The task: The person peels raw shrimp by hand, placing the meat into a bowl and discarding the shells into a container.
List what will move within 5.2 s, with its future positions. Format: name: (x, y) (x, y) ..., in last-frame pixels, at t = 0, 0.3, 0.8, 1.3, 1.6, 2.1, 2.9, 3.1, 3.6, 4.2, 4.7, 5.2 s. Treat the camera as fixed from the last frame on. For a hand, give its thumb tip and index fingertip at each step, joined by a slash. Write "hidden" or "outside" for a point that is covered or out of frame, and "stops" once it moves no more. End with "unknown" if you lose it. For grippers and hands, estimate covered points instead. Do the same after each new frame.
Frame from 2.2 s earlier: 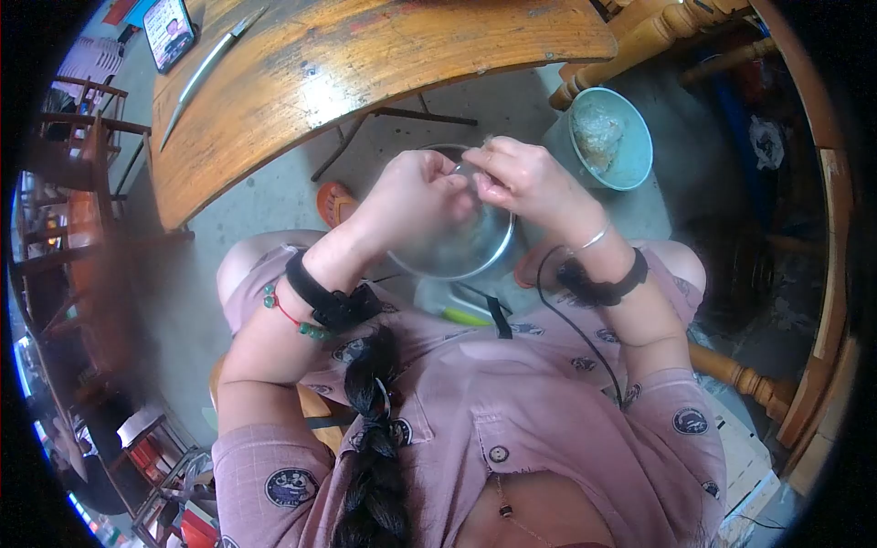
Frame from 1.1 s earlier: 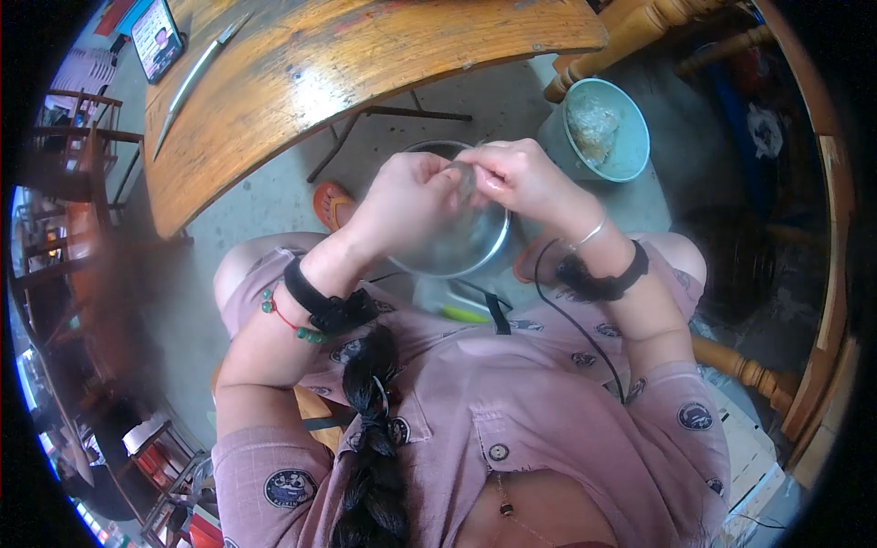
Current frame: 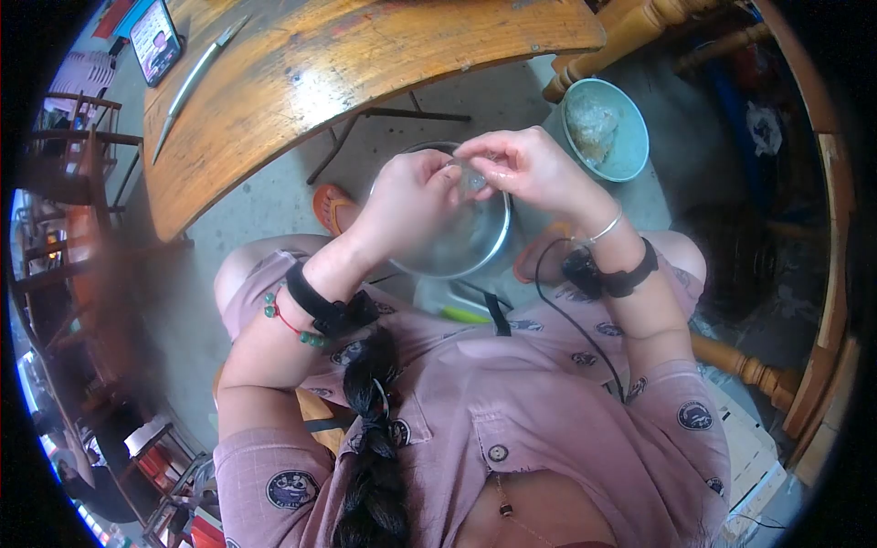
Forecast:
raw grey shrimp: (469, 177) (469, 165) (470, 164) (465, 158) (467, 166) (470, 162) (475, 148) (478, 158) (484, 165) (458, 137) (460, 137) (468, 144)
left hand: (458, 167)/(464, 177) (456, 157)/(464, 170) (459, 156)/(467, 169) (454, 150)/(464, 158) (461, 157)/(468, 166) (459, 155)/(467, 166) (455, 147)/(456, 134) (461, 159)/(475, 132) (464, 167)/(471, 150) (437, 138)/(432, 123) (445, 144)/(452, 134) (455, 140)/(466, 163)
right hand: (477, 159)/(463, 158) (480, 154)/(464, 150) (480, 159)/(463, 148) (479, 151)/(461, 144) (478, 160)/(470, 154) (477, 156)/(466, 152) (491, 134)/(473, 132) (489, 143)/(475, 141) (487, 148)/(474, 150) (472, 147)/(461, 122) (473, 147)/(460, 131) (483, 135)/(469, 127)

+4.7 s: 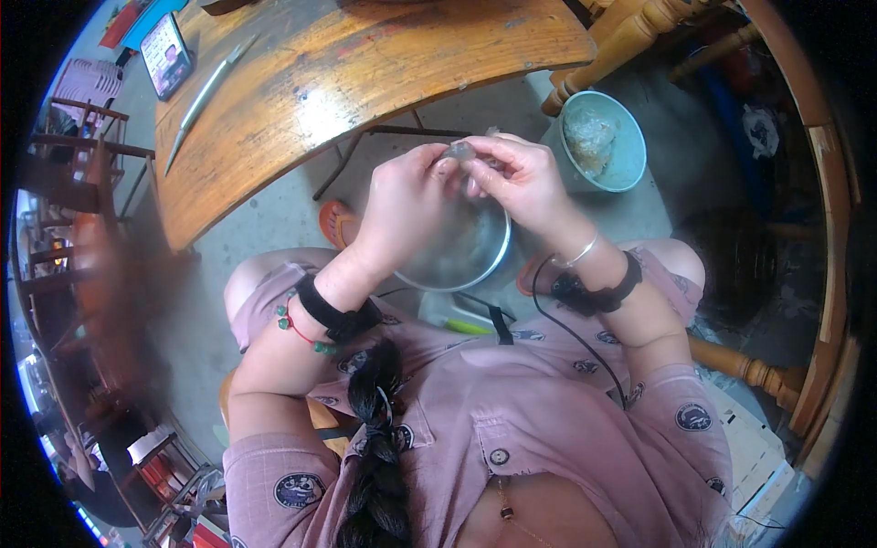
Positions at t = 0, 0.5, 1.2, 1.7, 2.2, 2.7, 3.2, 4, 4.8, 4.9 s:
left hand: (446, 159)/(451, 150) (454, 155)/(465, 177) (451, 159)/(458, 168) (448, 154)/(456, 162) (440, 145)/(457, 154) (427, 140)/(444, 156) (452, 161)/(454, 178) (455, 151)/(468, 175) (452, 175)/(458, 190) (451, 174)/(457, 188)
right hand: (472, 161)/(459, 147) (481, 150)/(467, 143) (480, 151)/(462, 153) (481, 150)/(470, 146) (467, 169)/(455, 171) (464, 163)/(456, 155) (469, 158)/(459, 150) (491, 134)/(478, 128) (609, 100)/(611, 101) (624, 95)/(623, 105)

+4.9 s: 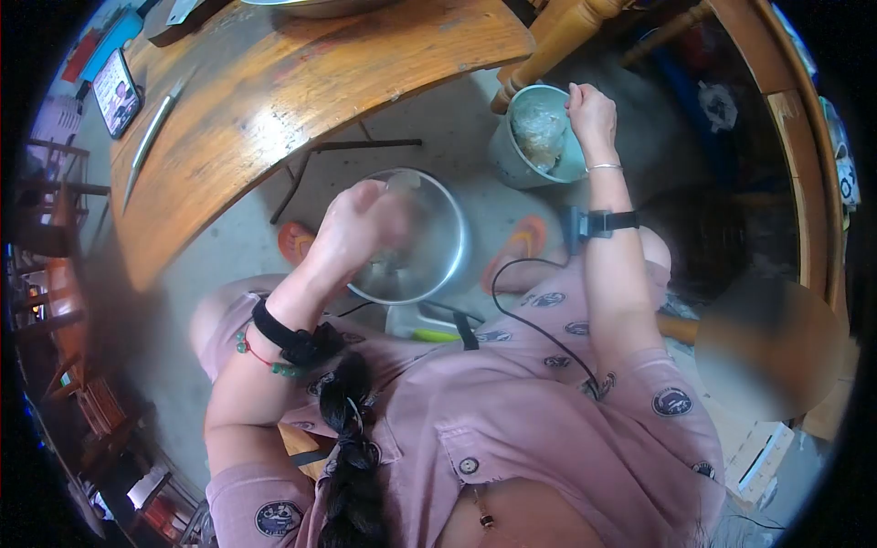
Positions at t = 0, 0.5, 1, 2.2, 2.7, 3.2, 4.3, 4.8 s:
raw grey shrimp: (403, 181) (408, 188) (398, 200) (405, 197) (406, 194) hidden (407, 198) (410, 189)
left hand: (395, 187)/(403, 200) (397, 202)/(399, 209) (395, 204)/(396, 219) (398, 195)/(405, 214) (400, 194)/(405, 214) (401, 202)/(403, 221) (404, 197)/(406, 218) (397, 187)/(404, 206)
right hand: (571, 85)/(571, 95) (515, 100)/(516, 87) (410, 209)/(401, 194) (417, 193)/(399, 177) (419, 191)/(402, 178) (408, 214)/(414, 207) (416, 193)/(409, 191) (414, 205)/(405, 186)

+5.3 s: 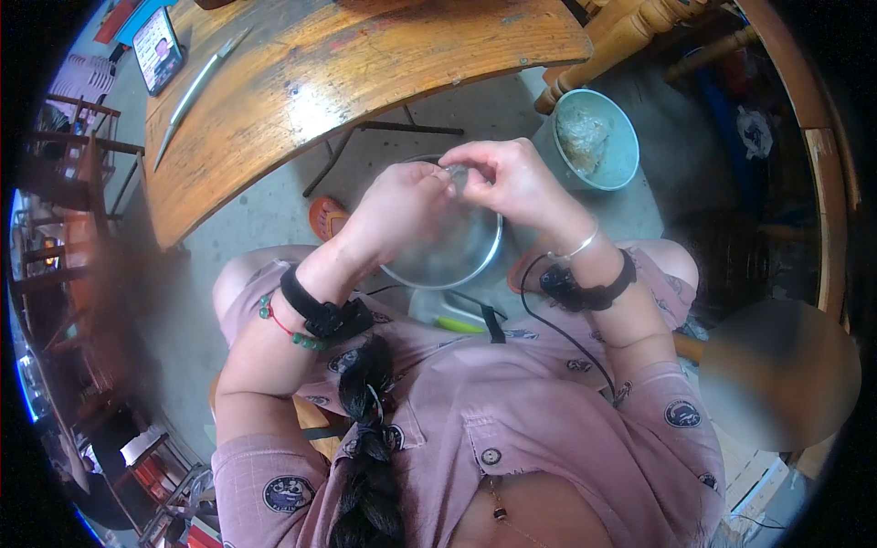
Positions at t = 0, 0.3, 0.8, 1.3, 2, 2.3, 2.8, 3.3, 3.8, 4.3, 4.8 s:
raw grey shrimp: (458, 175) (457, 172) (456, 167) (458, 169) (455, 169) (456, 185) (456, 173) (451, 154) (449, 149) (465, 167) (460, 160)
left hand: (447, 171)/(451, 191) (442, 166)/(451, 186) (440, 162)/(449, 182) (441, 162)/(451, 182) (442, 162)/(442, 172) (447, 168)/(445, 174) (423, 170)/(439, 146) (429, 148)/(431, 143) (435, 148)/(445, 119) (441, 163)/(445, 144) (436, 155)/(439, 140)
right hand: (472, 178)/(449, 157) (476, 173)/(448, 146) (472, 169)/(452, 143) (474, 164)/(455, 149) (465, 172)/(452, 155) (464, 168)/(456, 165) (463, 156)/(448, 161) (465, 144)/(449, 151) (466, 141)/(450, 133) (470, 145)/(457, 153) (463, 162)/(449, 164)

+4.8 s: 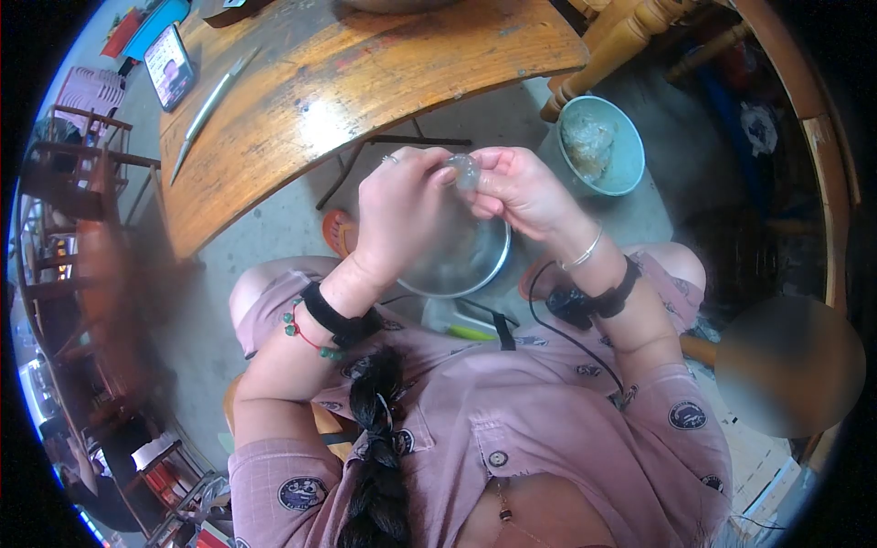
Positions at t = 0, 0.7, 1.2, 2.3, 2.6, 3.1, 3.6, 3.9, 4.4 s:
raw grey shrimp: (465, 171) (450, 149) (468, 152) (464, 150) stops
left hand: (441, 167)/(443, 153) (428, 154)/(426, 139) (444, 163)/(442, 148) (449, 166)/(461, 177) (446, 165)/(458, 172) (445, 160)/(457, 174) (445, 161)/(459, 171) (443, 161)/(455, 171) (449, 164)/(458, 178)
right hand: (467, 173)/(454, 175) (459, 169)/(445, 152) (462, 162)/(455, 140) (474, 156)/(485, 162) (465, 163)/(472, 164) (459, 158)/(443, 142) (459, 150)/(443, 140) (460, 151)/(444, 138) (460, 158)/(451, 151)

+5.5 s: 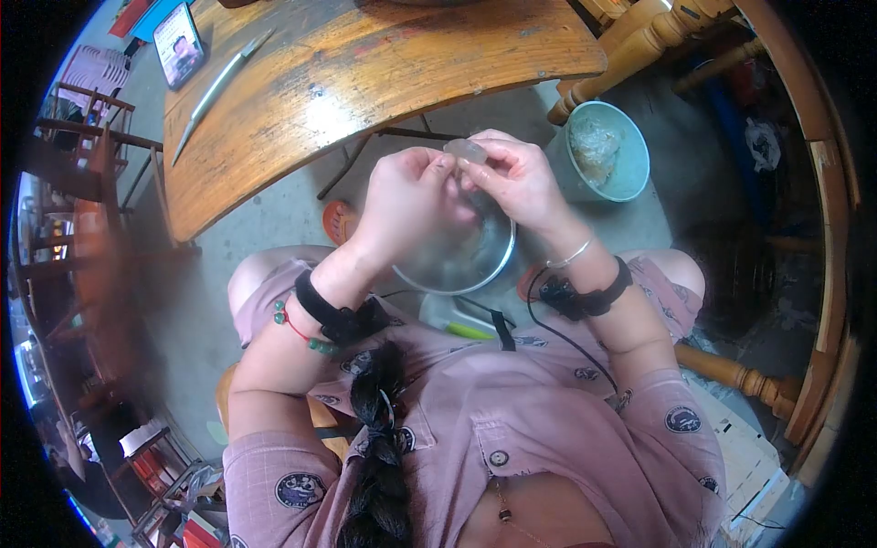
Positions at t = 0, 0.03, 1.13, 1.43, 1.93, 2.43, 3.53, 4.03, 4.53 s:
raw grey shrimp: (466, 151) (466, 151) (473, 156) (473, 145) (476, 151) (469, 146) (465, 158) (461, 155) (462, 170)
left hand: (448, 155)/(456, 173) (447, 154)/(454, 172) (455, 164)/(472, 178) (451, 158)/(469, 169) (458, 164)/(470, 179) (460, 163)/(471, 182) (454, 157)/(467, 161) (446, 160)/(451, 147) (455, 169)/(462, 154)
right hand: (466, 163)/(456, 158) (465, 163)/(456, 158) (621, 105)/(624, 98) (570, 118)/(565, 97) (473, 157)/(460, 145) (475, 152)/(467, 146) (476, 168)/(473, 170) (494, 135)/(484, 145) (476, 169)/(465, 159)

